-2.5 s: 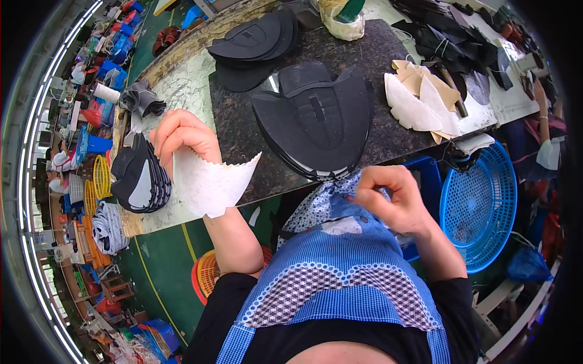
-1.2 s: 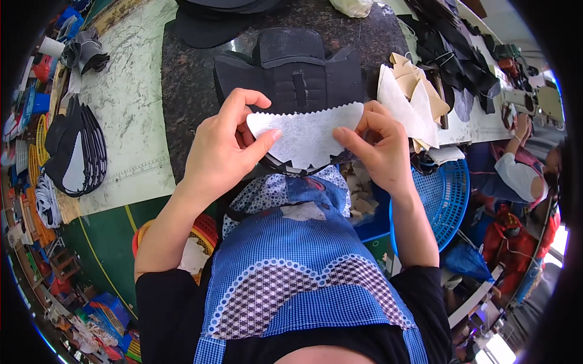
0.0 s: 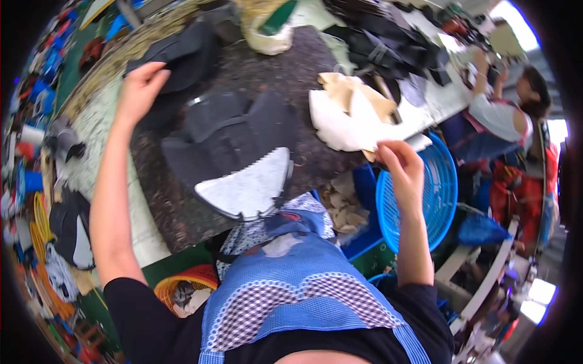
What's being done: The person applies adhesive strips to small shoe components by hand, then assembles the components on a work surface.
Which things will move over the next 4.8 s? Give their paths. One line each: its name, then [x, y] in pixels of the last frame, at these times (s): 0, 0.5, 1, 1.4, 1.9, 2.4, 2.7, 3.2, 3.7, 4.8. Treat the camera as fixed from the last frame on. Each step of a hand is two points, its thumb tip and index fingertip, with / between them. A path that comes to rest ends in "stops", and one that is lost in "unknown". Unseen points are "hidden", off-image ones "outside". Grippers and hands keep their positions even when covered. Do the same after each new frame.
white serrated adhesive toe piece: [339, 127] [341, 127] [363, 114] [330, 111] [335, 92] [331, 164] [364, 228] [354, 211] [341, 205] [250, 257]
black shoe upper: [173, 55] [251, 150] stops
left hand: [171, 68]/[171, 60] [262, 210]/[262, 190] [316, 193]/[319, 182] [357, 146]/[379, 124] [357, 99]/[343, 74] [335, 142]/[334, 137] [339, 207]/[362, 165] [345, 186]/[365, 172] [342, 269]/[343, 266] [152, 202]/[194, 244]
right hand: [384, 152]/[380, 149] [351, 148]/[370, 136] [376, 130]/[366, 126] [359, 150]/[348, 138] [381, 111]/[387, 97] [361, 148]/[349, 145] [353, 205]/[349, 212] [374, 175]/[361, 190] [362, 120]/[345, 140] [296, 232]/[289, 229]

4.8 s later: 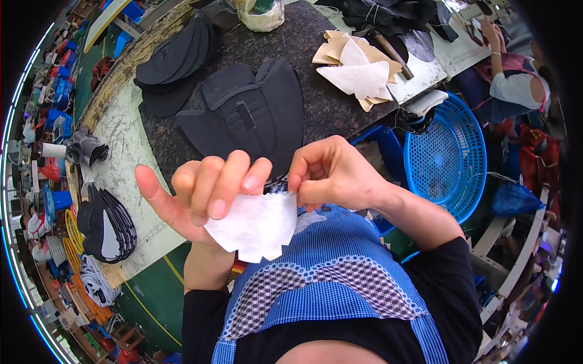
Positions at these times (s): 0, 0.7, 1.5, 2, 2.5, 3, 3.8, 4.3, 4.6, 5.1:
white serrated adhesive toe piece: [255, 225] [294, 214] [263, 152] [293, 131] stops
white serrated adhesive toe piece: [357, 78] [357, 78] [357, 78] [357, 78] [349, 69] [327, 124] [330, 172] [248, 200] [289, 217] [259, 153]
black shoe upper: [171, 56] [171, 56] [171, 56] [171, 52] [237, 119] stops
tan backing paper: hidden hidden hidden hidden hidden hidden [337, 124] [397, 146] hidden hidden
left hand: [137, 165]/[187, 210] [287, 236]/[279, 182] [222, 125]/[211, 124] [156, 69]/[152, 60] [281, 161]/[277, 126] [325, 110]/[318, 118] [330, 172]/[346, 187] [133, 140]/[175, 181] [271, 228]/[280, 195] [231, 164]/[219, 155]
right hand: [301, 192]/[294, 190] [314, 222]/[310, 212] [287, 198]/[251, 156] [387, 86]/[393, 72] [383, 63]/[384, 48] [347, 107]/[338, 100] [363, 127]/[331, 130] [399, 118]/[404, 115] [314, 231]/[312, 211] [273, 146]/[291, 135]

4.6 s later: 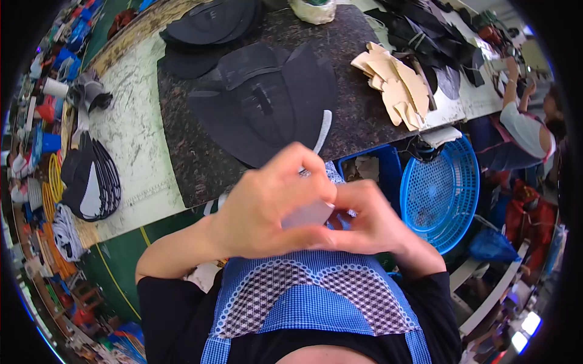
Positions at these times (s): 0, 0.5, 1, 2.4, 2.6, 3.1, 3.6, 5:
white serrated adhesive toe piece: [306, 213] [281, 139] [274, 142] hidden hidden hidden hidden hidden
white serrated adhesive toe piece: hidden hidden hidden [344, 160] [358, 246] [378, 192] [339, 159] [205, 174]
black shoe upper: [210, 20] [210, 20] [229, 16] [267, 97] stops
left hand: [302, 222]/[310, 189] [251, 143]/[241, 130] [237, 43]/[231, 25] [355, 137]/[347, 129] [362, 201]/[387, 147] [373, 176]/[404, 162] [360, 226]/[359, 233] [260, 354]/[260, 277]
right hand: [328, 232]/[326, 211] [301, 136]/[319, 130] [294, 204]/[265, 150] [380, 144]/[368, 140] [370, 209]/[358, 221] [376, 182]/[370, 184] [376, 117]/[358, 134] [271, 219]/[265, 215]

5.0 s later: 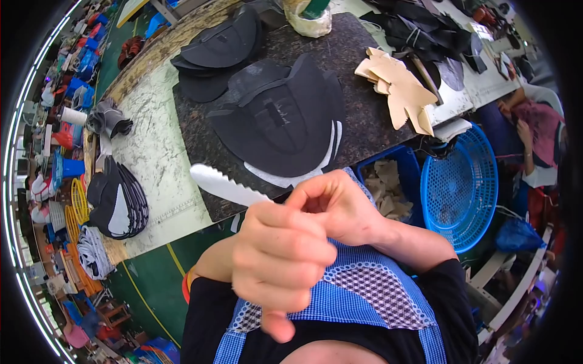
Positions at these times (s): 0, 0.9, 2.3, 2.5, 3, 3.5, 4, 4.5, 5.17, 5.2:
white serrated adhesive toe piece: [230, 187] [326, 233] [293, 151] [293, 151] hidden hidden hidden hidden hidden hidden
white serrated adhesive toe piece: hidden hidden hidden [412, 98] [399, 81] [427, 134] [421, 102] [400, 181] [370, 159] [388, 177]
black shoe upper: [219, 44] [219, 44] [225, 40] [222, 34] [304, 100] [326, 101] stops
left hand: [279, 341]/[282, 273] [287, 230]/[281, 167] [243, 61]/[237, 46] [216, 41]/[216, 38] [310, 157]/[310, 133] [414, 128]/[408, 123] [430, 135]/[451, 125] [411, 154]/[401, 149] [386, 208]/[395, 215] [386, 239]/[391, 244]
right hand: [292, 223]/[287, 221] [347, 218]/[342, 211] [353, 175]/[347, 139] [419, 122]/[420, 112] [424, 77]/[420, 72] [460, 125]/[458, 115] [452, 149]/[443, 112] [431, 171]/[422, 170] [403, 119]/[380, 121] [401, 107]/[382, 112]

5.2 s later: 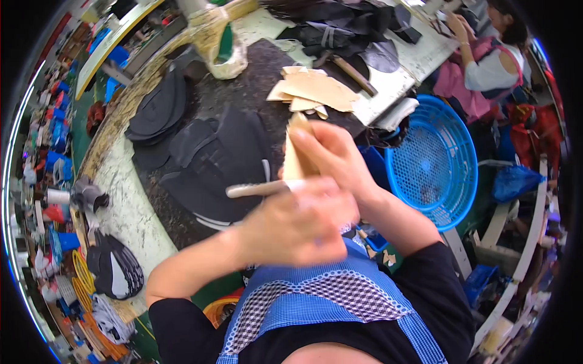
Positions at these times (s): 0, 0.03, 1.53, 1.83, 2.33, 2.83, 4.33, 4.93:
white serrated adhesive toe piece: [282, 187] [309, 195] [254, 75] [255, 73] [221, 121] [244, 197] [258, 191] [244, 207]
left hand: [316, 225]/[322, 231] [328, 253]/[331, 258] [227, 199]/[211, 168] [251, 262]/[248, 258] [266, 239]/[267, 220] [171, 229]/[206, 210] [261, 248]/[249, 202] [147, 119]/[146, 112]
right hand: [305, 135]/[289, 143] [305, 121]/[292, 133] [281, 62]/[226, 77] [256, 115]/[234, 120] [254, 119]/[230, 117] [265, 190]/[252, 170] [268, 188]/[249, 161] [333, 117]/[330, 105]

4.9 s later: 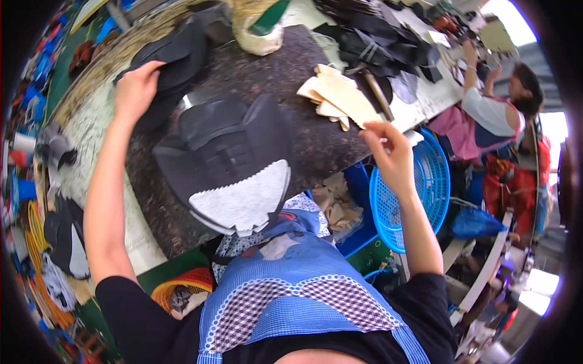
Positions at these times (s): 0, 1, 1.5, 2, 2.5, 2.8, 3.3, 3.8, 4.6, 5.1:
white serrated adhesive toe piece: [352, 100] [301, 144] [282, 234] [271, 242] [257, 252] [280, 279] [246, 209] [248, 198] [257, 201] hidden
black shoe upper: [169, 56] [236, 152] [236, 152] [236, 152] [236, 152] [236, 152] [236, 152] [236, 152] [236, 152] hidden
black shoe upper: hidden [171, 62] [171, 62] [171, 62] [171, 62] [171, 62] [171, 62] [171, 62] [207, 71] [247, 187]
stack of tan paper-backed toe pieces: [332, 95] [332, 95] [332, 95] [332, 95] [332, 95] [332, 95] [332, 95] [332, 95] [337, 94] [365, 76]
tan backing paper: hidden hidden hidden [319, 136] [355, 232] hidden hidden hidden hidden hidden
left hand: [156, 70]/[157, 61] [306, 144]/[306, 123] [309, 191]/[306, 160] [312, 222]/[325, 224] [171, 158]/[206, 211] [256, 276]/[263, 234] [220, 203]/[208, 201] [252, 250]/[263, 209] [193, 153]/[205, 126] [302, 135]/[317, 105]
right hand: [364, 138]/[364, 126] [327, 139]/[322, 114] [328, 199]/[322, 201] [322, 143]/[303, 154] [375, 200]/[375, 193] [304, 259]/[302, 254] [274, 191]/[288, 180] [282, 177]/[291, 169] [352, 116]/[353, 99] [386, 77]/[384, 78]

